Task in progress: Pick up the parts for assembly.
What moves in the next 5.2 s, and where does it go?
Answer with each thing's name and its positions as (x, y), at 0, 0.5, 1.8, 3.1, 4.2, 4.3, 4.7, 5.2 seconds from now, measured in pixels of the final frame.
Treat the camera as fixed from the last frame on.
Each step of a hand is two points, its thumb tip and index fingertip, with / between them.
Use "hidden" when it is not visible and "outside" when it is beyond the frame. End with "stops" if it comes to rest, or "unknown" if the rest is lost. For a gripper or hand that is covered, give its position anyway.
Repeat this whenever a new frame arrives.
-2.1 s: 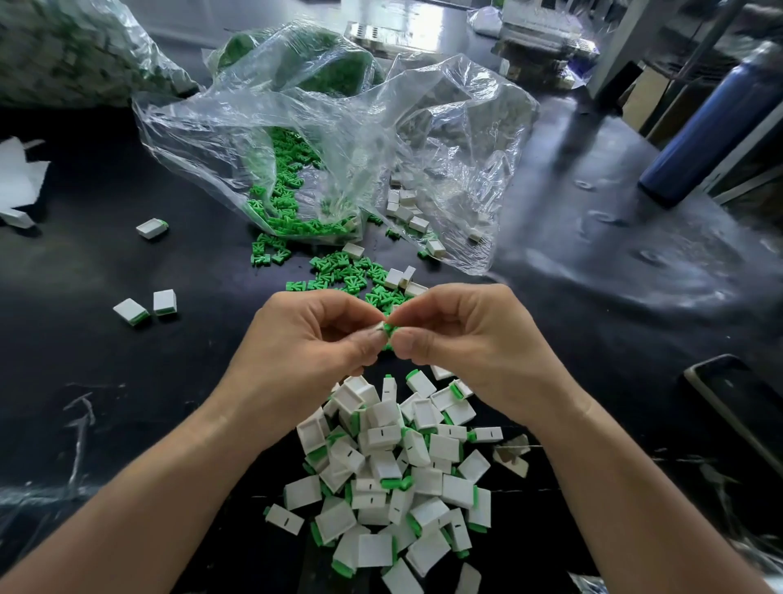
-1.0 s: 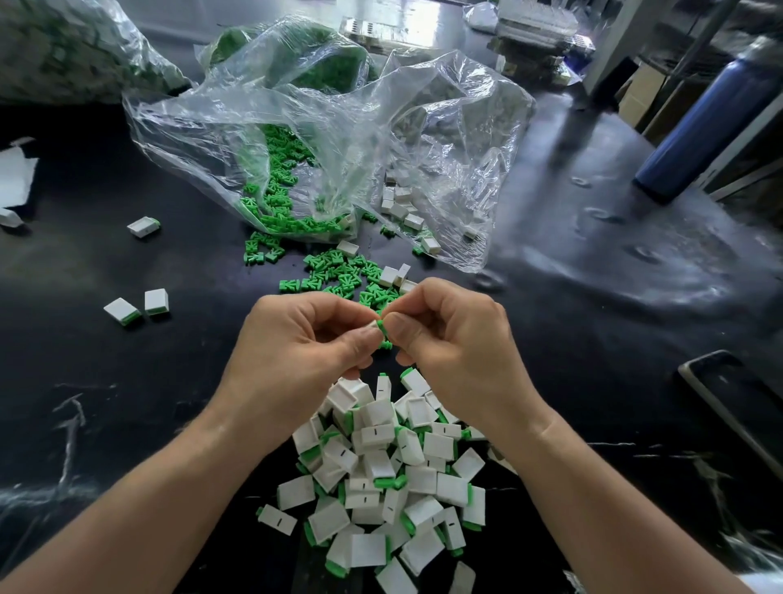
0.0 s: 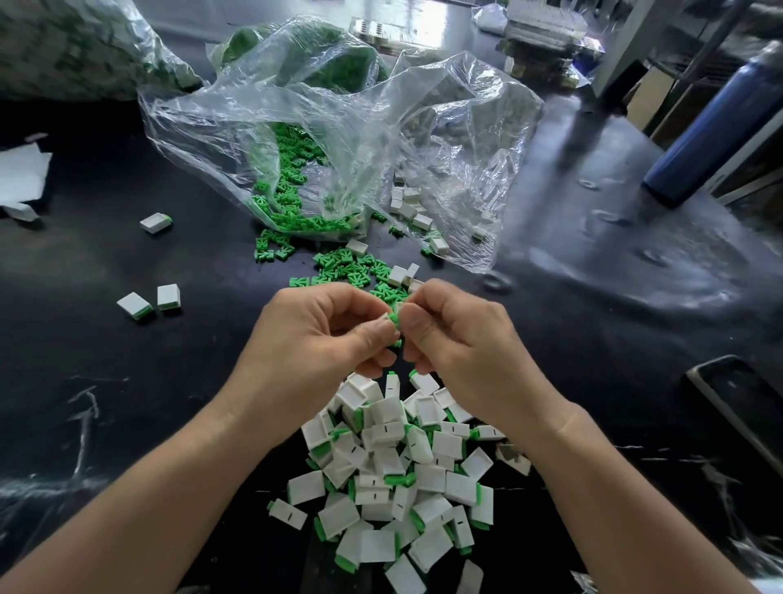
white plastic housing: (387, 318) (385, 334) (378, 324) hidden (388, 321) (384, 327) (390, 318) (391, 345)
green plastic clip: (394, 316) (392, 334) (398, 320) (408, 328) (400, 319) (399, 322) (399, 319) (399, 344)
left hand: (401, 329)/(405, 325) (398, 349)/(405, 342) (413, 343)/(415, 312) (412, 349)/(428, 320) (410, 338)/(420, 323) (410, 340)/(409, 317) (401, 322)/(410, 342) (407, 345)/(380, 380)
right hand: (391, 309)/(404, 338) (394, 322)/(417, 349) (399, 299)/(396, 346) (404, 290)/(356, 338) (395, 304)/(409, 338) (401, 309)/(418, 344) (401, 308)/(422, 342) (396, 337)/(416, 352)

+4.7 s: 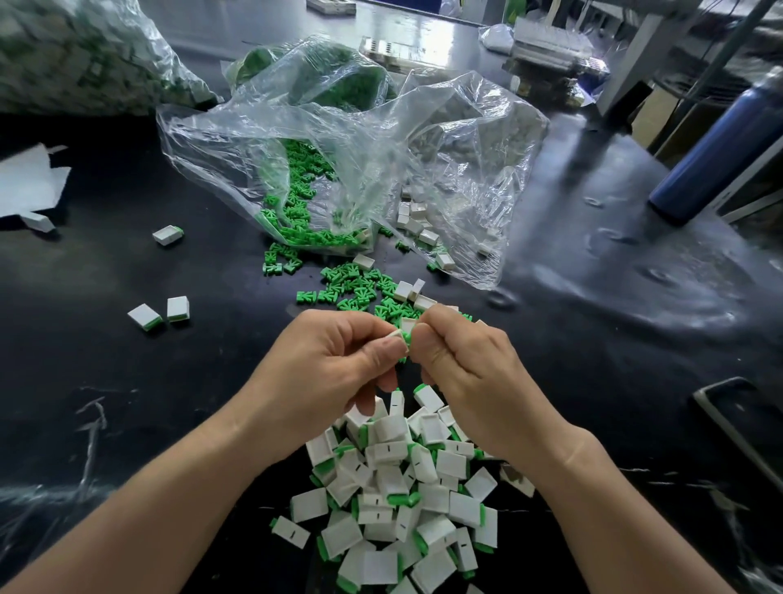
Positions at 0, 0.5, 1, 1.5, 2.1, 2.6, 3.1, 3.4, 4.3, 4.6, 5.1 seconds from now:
white plastic housing: (396, 336) (397, 362) (401, 345) (411, 337) (405, 344) hidden hidden hidden hidden hidden (414, 359)
green plastic clip: (405, 337) (404, 361) (416, 345) (424, 338) (414, 339) (410, 342) hidden hidden hidden hidden (416, 346)
left hand: (407, 340)/(415, 360) (412, 363)/(385, 397) (409, 352)/(415, 372) (425, 356)/(451, 340) (433, 370)/(435, 361) (422, 367)/(443, 357) (422, 384)/(439, 374) (441, 381)/(442, 372) (434, 370)/(433, 376) (442, 389)/(433, 381) (409, 355)/(442, 358)
right hand: (407, 326)/(427, 360) (401, 354)/(422, 370) (415, 312)/(421, 371) (438, 293)/(381, 385) (414, 294)/(331, 350) (416, 309)/(396, 375) (398, 307)/(348, 339) (400, 320)/(369, 361) (399, 310)/(397, 394) (396, 315)/(385, 386) (419, 293)/(369, 360)

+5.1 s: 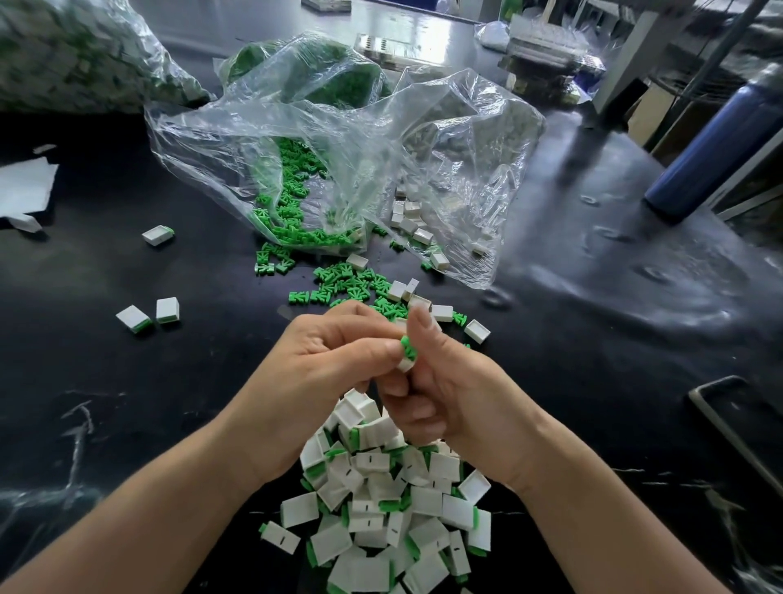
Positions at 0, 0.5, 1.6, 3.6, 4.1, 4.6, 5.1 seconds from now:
white plastic housing: (405, 361) hidden (410, 363) hidden (411, 339) (407, 356) (407, 360)
green plastic clip: (407, 348) hidden hidden hidden (416, 333) (408, 340) (408, 344)
left hand: (400, 357)/(434, 359) (419, 346)/(440, 361) (403, 354)/(442, 347) (418, 354)/(431, 334) (415, 350)/(440, 311) (402, 351)/(432, 341) (403, 358)/(430, 347)
right hand: (410, 293)/(360, 362) (411, 300)/(374, 373) (392, 314)/(354, 364) (328, 349)/(314, 381) (420, 292)/(388, 356) (408, 304)/(385, 381) (406, 312)/(368, 400)

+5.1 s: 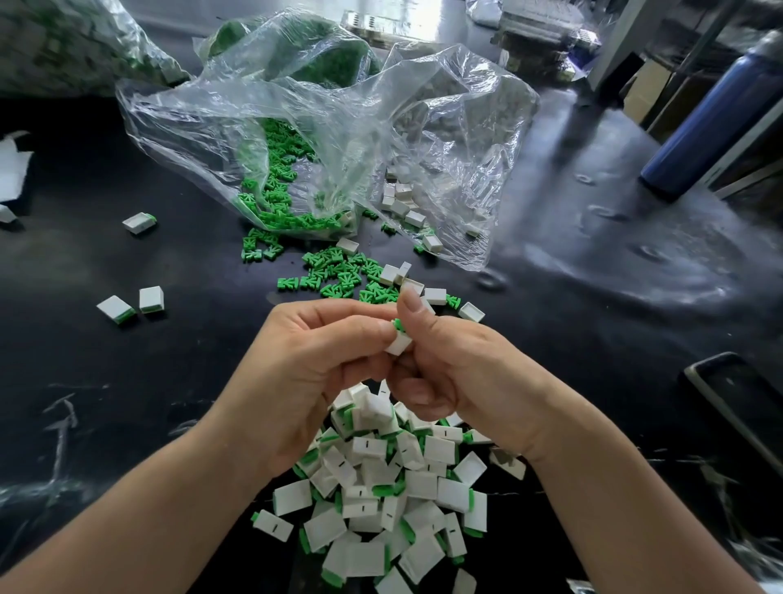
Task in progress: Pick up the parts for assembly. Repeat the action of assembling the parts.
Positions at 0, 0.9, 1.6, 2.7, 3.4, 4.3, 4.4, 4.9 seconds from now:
white plastic housing: (399, 343) (380, 355) hidden (393, 433) stops
green plastic clip: (399, 326) hidden hidden (375, 429) stops
white plastic housing: (421, 308) (421, 308) (421, 308) (421, 308) (430, 314) (384, 318) stops
green plastic clip: hidden hidden hidden hidden hidden (434, 331) (438, 333) (422, 296)
left hand: (394, 341)/(422, 329) (396, 369)/(408, 345) (410, 393)/(414, 340) (340, 302)/(368, 295) (361, 317)/(394, 317) (396, 336)/(395, 318) stops
right hand: (395, 292)/(360, 385) (375, 311)/(346, 366) (370, 313)/(332, 357) (369, 400)/(382, 410) (421, 312)/(414, 286) (420, 330)/(417, 316) (419, 333)/(422, 327) (411, 312)/(421, 288)

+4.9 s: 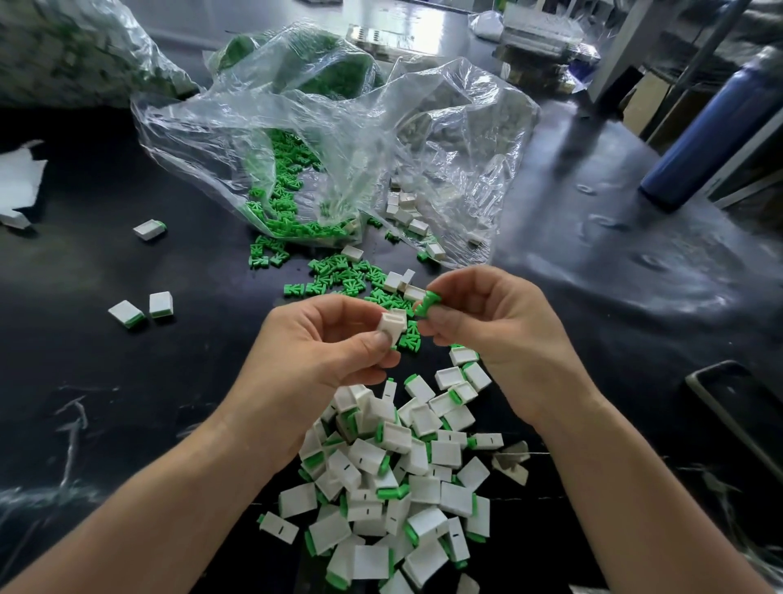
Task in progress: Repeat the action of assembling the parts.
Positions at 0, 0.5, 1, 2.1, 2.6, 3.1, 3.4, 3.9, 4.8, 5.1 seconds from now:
green plastic clip: (426, 303) (414, 311) (406, 324) (396, 318) (403, 340) hidden hidden hidden (392, 357) (402, 349)
left hand: (397, 342)/(398, 325) (397, 344)/(405, 329) (405, 350)/(409, 335) (411, 343)/(416, 294) (421, 362)/(428, 322) (415, 363)/(425, 334) (423, 355)/(431, 329) (415, 367)/(422, 332) (413, 373)/(417, 357) (425, 378)/(419, 342)
right hand: (414, 318)/(424, 295) (405, 315)/(409, 300) (392, 330)/(398, 316) (394, 319)/(397, 297) (396, 320)/(350, 378) (371, 331)/(392, 372) (394, 324)/(371, 359) (374, 323)/(385, 370) (388, 314)/(393, 367) (394, 300)/(395, 365)

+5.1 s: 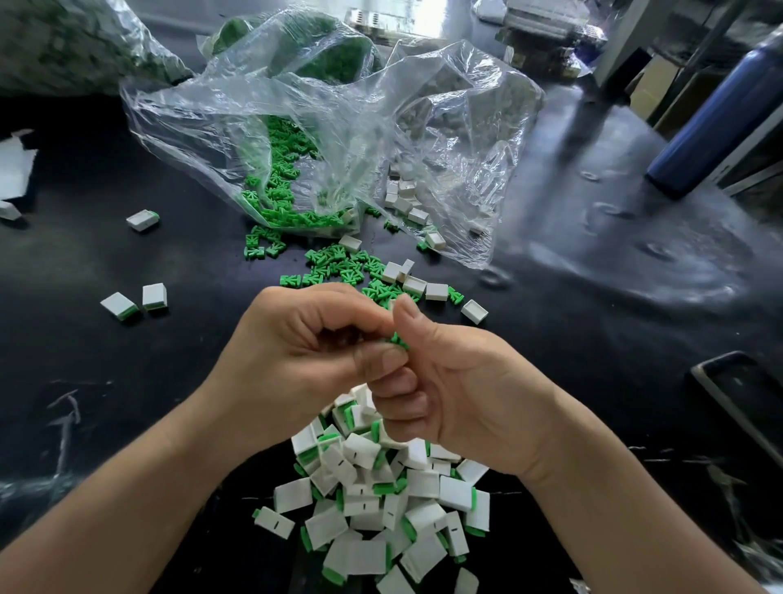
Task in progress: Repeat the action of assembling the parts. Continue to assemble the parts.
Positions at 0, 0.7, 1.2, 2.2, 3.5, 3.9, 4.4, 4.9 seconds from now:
left hand: (422, 371)/(417, 334) (407, 362)/(412, 330) (426, 368)/(413, 331) (393, 345)/(427, 326) (385, 345)/(416, 321) (404, 350)/(410, 323) (448, 351)/(392, 383) (410, 370)/(353, 380)
right hand: (391, 291)/(391, 358) (390, 310)/(393, 367) (377, 314)/(395, 377) (377, 324)/(345, 361) (371, 320)/(328, 317) (444, 266)/(437, 310) (440, 326)/(455, 326) (429, 322)/(445, 317)

